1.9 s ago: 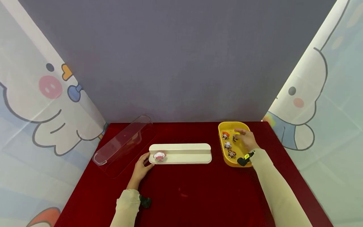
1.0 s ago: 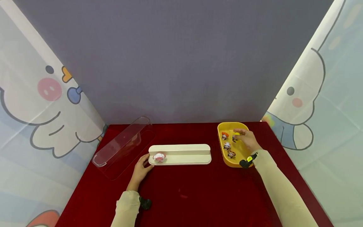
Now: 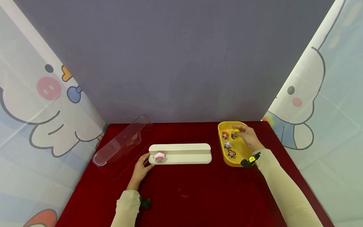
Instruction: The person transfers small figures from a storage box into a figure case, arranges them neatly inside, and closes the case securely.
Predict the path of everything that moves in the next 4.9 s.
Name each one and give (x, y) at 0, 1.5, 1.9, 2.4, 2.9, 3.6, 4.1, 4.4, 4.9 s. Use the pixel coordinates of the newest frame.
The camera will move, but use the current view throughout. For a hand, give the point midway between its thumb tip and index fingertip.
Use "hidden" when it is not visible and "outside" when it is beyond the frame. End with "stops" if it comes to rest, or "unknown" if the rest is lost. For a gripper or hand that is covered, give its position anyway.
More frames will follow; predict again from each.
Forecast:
yellow-headed small figure: (235, 134) (225, 138) (224, 140) (220, 142) (216, 146) (208, 150) (202, 151) (199, 152) (193, 152)
right hand: (235, 131) (225, 136) (223, 138) (220, 140) (215, 144) (205, 148) (199, 150) (195, 151) (189, 152)

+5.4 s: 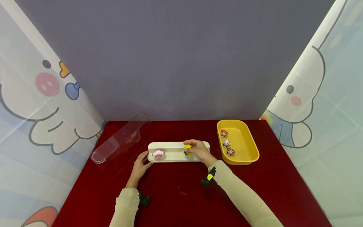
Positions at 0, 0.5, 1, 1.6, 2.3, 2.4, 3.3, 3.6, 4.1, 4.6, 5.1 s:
yellow-headed small figure: (188, 149) (183, 150) (179, 151) (175, 152) (172, 153) stops
right hand: (184, 149) (179, 150) (174, 151) (170, 152) (167, 154) stops

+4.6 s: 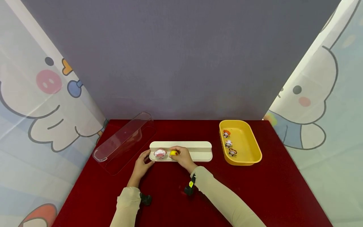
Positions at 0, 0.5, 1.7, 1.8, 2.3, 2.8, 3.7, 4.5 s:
right hand: (168, 156) (168, 155) (168, 155) (169, 155) (168, 155) (168, 154) (176, 151) (196, 152)

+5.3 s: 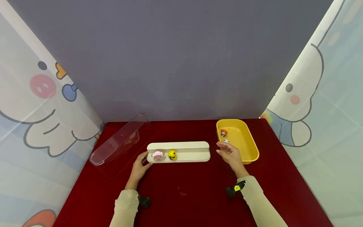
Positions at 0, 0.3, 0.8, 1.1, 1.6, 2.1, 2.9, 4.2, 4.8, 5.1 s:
right hand: (219, 149) (227, 148) (233, 146) (235, 146) (233, 148) (232, 149) (230, 151) (230, 152) (233, 148) (233, 146)

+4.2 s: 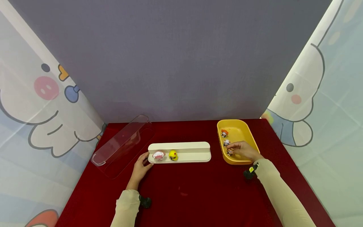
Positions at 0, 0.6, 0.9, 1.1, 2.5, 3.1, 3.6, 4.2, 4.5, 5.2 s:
brown-haired small figure: (230, 152) (232, 148) (232, 147) (231, 146) (219, 146) (213, 146) (209, 146) (203, 147) (200, 149) (194, 152)
right hand: (231, 152) (234, 149) (234, 146) (233, 145) (220, 145) (214, 145) (209, 147) (203, 148) (199, 150) (192, 154)

